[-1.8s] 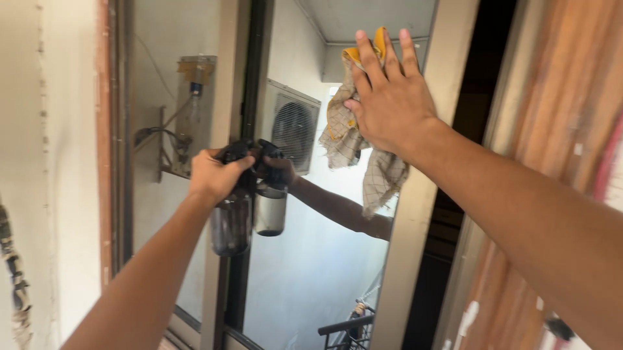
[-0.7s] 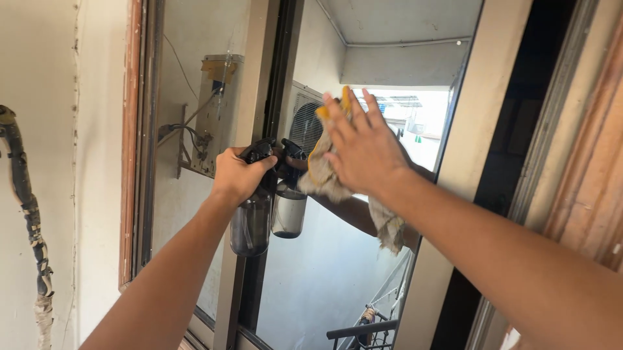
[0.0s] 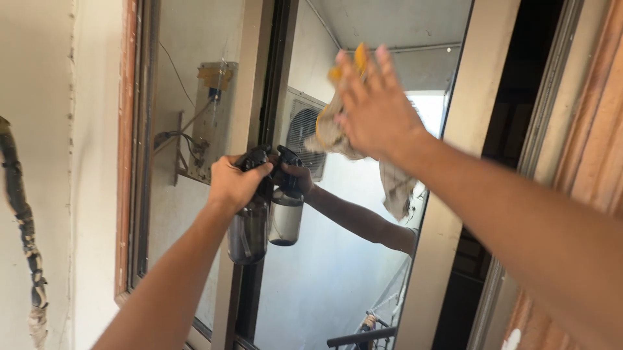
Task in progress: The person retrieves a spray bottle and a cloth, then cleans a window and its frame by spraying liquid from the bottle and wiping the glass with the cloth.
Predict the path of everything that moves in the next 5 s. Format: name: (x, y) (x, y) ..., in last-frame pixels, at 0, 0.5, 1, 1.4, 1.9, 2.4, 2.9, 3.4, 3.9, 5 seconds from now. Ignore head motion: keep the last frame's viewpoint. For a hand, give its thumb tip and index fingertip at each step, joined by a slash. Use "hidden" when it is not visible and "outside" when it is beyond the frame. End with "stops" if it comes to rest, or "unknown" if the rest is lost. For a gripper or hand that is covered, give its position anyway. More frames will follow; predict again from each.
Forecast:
dark translucent spray bottle: (249, 220) (248, 218) (251, 219) (253, 218) (256, 219) (259, 218) (262, 219) (260, 223) (250, 220) (242, 219)
beige checked cloth with yellow trim: (362, 131) (375, 199) (358, 167) (381, 162) (362, 172) (400, 128) (381, 194) (394, 133) (381, 185) (398, 122)
left hand: (268, 166)/(269, 161) (268, 165)/(268, 162) (269, 165)/(270, 162) (273, 167)/(274, 163) (276, 166)/(275, 165) (281, 165)/(279, 166) (283, 165)/(285, 162) (283, 169)/(285, 166) (275, 167)/(274, 168) (265, 165)/(264, 165)
right hand: (337, 117)/(343, 75) (361, 186)/(339, 149) (337, 148)/(339, 108) (366, 145)/(354, 102) (344, 158)/(337, 116) (394, 104)/(398, 61) (376, 181)/(353, 146) (389, 108)/(379, 70) (385, 169)/(348, 134) (404, 100)/(383, 62)

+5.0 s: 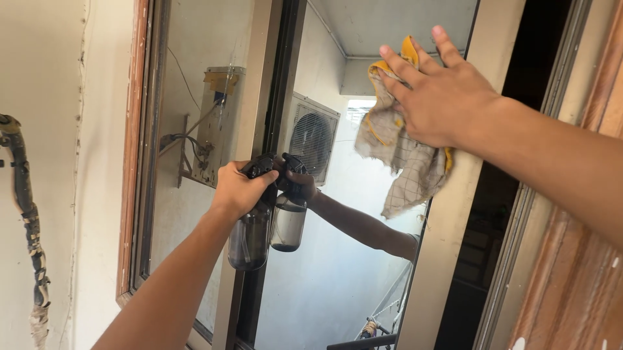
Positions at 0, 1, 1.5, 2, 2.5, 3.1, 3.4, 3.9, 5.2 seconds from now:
dark translucent spray bottle: (250, 227) (253, 229) (249, 228) (249, 229) (251, 226) (253, 229) (252, 232) (249, 230) (261, 283)
beige checked cloth with yellow trim: (404, 134) (382, 176) (401, 177) (380, 205) (409, 160) (404, 155) (384, 241) (370, 169) (419, 208)
left hand: (273, 174)/(272, 174) (275, 178)/(272, 181) (272, 174)/(273, 174) (271, 174)/(273, 170) (273, 172)/(273, 174) (275, 176)/(273, 177) (275, 178)/(275, 177) (269, 175)/(270, 171) (285, 223)/(290, 219)
right hand: (410, 114)/(389, 77) (381, 153)/(354, 120) (442, 163)/(375, 137) (396, 180)/(346, 159) (418, 119)/(393, 103) (430, 131)/(406, 118) (388, 201)/(388, 189) (393, 143)/(365, 141) (436, 172)/(404, 165)

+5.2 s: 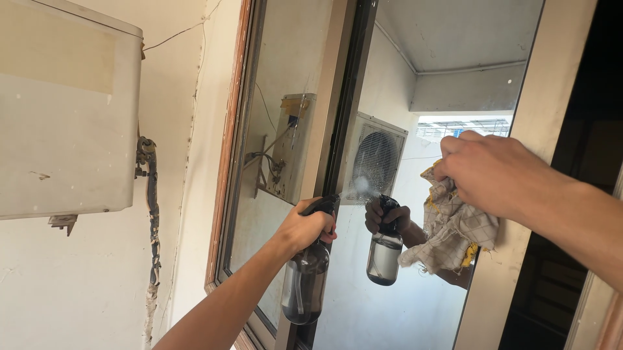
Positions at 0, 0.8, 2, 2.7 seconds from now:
dark translucent spray bottle: (306, 272) (313, 243) (305, 231) (305, 235)
beige checked cloth with yellow trim: (454, 220) (447, 223) (389, 170) (358, 247)
left hand: (327, 225)/(332, 222) (328, 198)/(332, 193) (316, 197)/(331, 187) (315, 198)/(327, 195)
right hand: (470, 184)/(440, 177) (463, 186)/(426, 173) (408, 160)/(386, 145) (369, 273)/(358, 242)

